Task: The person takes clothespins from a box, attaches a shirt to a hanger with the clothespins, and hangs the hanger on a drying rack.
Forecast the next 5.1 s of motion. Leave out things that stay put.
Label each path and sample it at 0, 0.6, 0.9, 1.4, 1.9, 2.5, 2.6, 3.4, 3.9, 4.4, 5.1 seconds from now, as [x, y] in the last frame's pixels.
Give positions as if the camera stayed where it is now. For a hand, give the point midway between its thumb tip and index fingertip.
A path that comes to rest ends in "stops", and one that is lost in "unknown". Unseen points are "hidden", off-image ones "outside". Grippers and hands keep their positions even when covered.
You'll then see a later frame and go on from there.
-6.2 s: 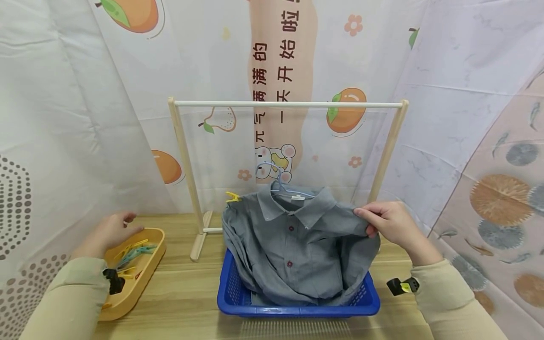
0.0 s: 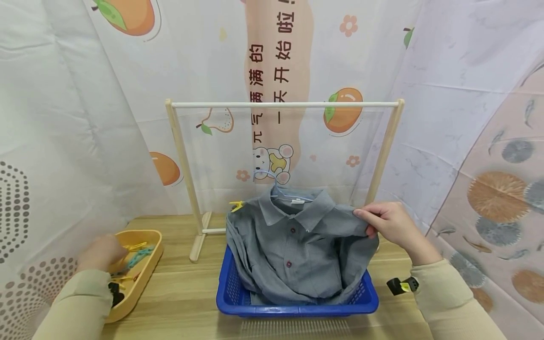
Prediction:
yellow clothespin: hidden [126, 235] [127, 229] [127, 218] [132, 210] [147, 205] [151, 204] [171, 200] [181, 199] [190, 200] [203, 201]
left hand: [113, 257] [117, 242] [116, 234] [117, 224] [124, 215] [137, 209] [141, 209] [159, 205] [169, 203] [179, 203] [192, 204]

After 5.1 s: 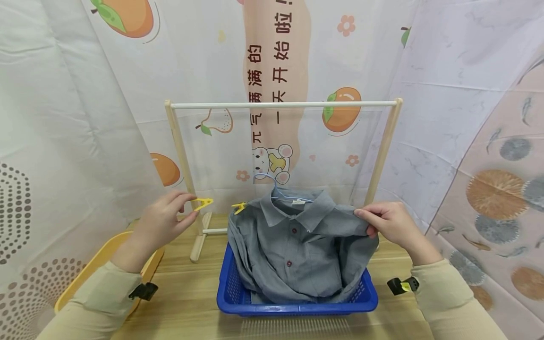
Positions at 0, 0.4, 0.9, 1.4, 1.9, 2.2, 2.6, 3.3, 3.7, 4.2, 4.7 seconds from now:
yellow clothespin: [204, 202] [211, 203] [220, 202] [228, 204] [237, 205] [244, 207] [253, 208] [268, 206] [276, 206] [287, 204] [297, 203]
left hand: [192, 206] [200, 205] [209, 206] [217, 208] [226, 209] [233, 211] [241, 212] [257, 210] [267, 209] [278, 208] [289, 207]

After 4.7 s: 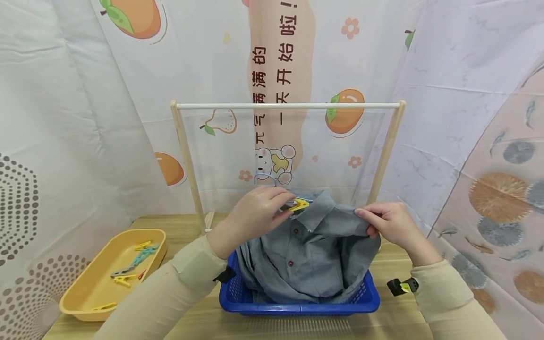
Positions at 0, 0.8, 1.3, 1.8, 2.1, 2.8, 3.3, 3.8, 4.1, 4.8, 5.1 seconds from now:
yellow clothespin: [300, 204] [314, 203] [319, 204] [322, 206] [324, 206] [331, 206] [334, 208] [336, 208] stops
left hand: [292, 207] [309, 205] [313, 206] [317, 209] [319, 210] [326, 209] [329, 209] [331, 207] [332, 208] [337, 208] [339, 207]

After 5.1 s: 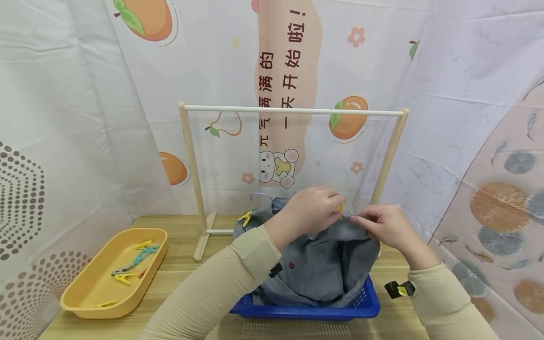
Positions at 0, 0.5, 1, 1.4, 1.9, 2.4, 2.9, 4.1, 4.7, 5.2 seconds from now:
grey shirt on a light blue hanger: [302, 255] [303, 255] [303, 254] [303, 253] [304, 250] [305, 248] [306, 246] [307, 243] stops
yellow clothespin: [341, 210] [342, 214] [343, 210] [346, 206] [351, 202] [355, 199] [359, 195] [361, 192] stops
left hand: [341, 212] [335, 213] [315, 212] [290, 200] [265, 188] [248, 183] [234, 179] [222, 197] [222, 210] [228, 229]
right hand: [355, 225] [358, 228] [358, 226] [355, 219] [360, 217] [364, 214] [367, 210] [371, 206] stops

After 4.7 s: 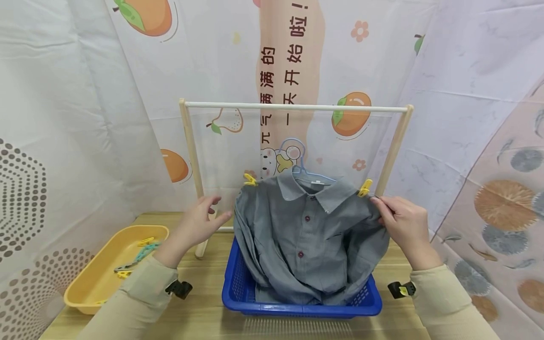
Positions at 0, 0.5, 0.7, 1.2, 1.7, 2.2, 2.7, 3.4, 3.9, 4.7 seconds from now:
grey shirt on a light blue hanger: [309, 239] [310, 238] [310, 238] [311, 239] [311, 239] [311, 238] [316, 237] [323, 235] [326, 229] [335, 223]
yellow clothespin: [366, 188] [367, 187] [367, 187] [367, 188] [366, 187] [366, 187] [368, 184] [373, 183] [380, 177] [388, 174]
blue plastic basket: [302, 283] [302, 283] [302, 283] [302, 283] [303, 283] [304, 283] [312, 282] [329, 282] [338, 281] [342, 280]
left hand: [223, 207] [230, 226] [231, 235] [234, 246] [238, 258] [239, 260] [246, 261] [260, 262] [269, 265] [271, 266]
right hand: [375, 203] [376, 202] [376, 202] [376, 202] [375, 203] [375, 203] [378, 200] [384, 199] [390, 193] [399, 189]

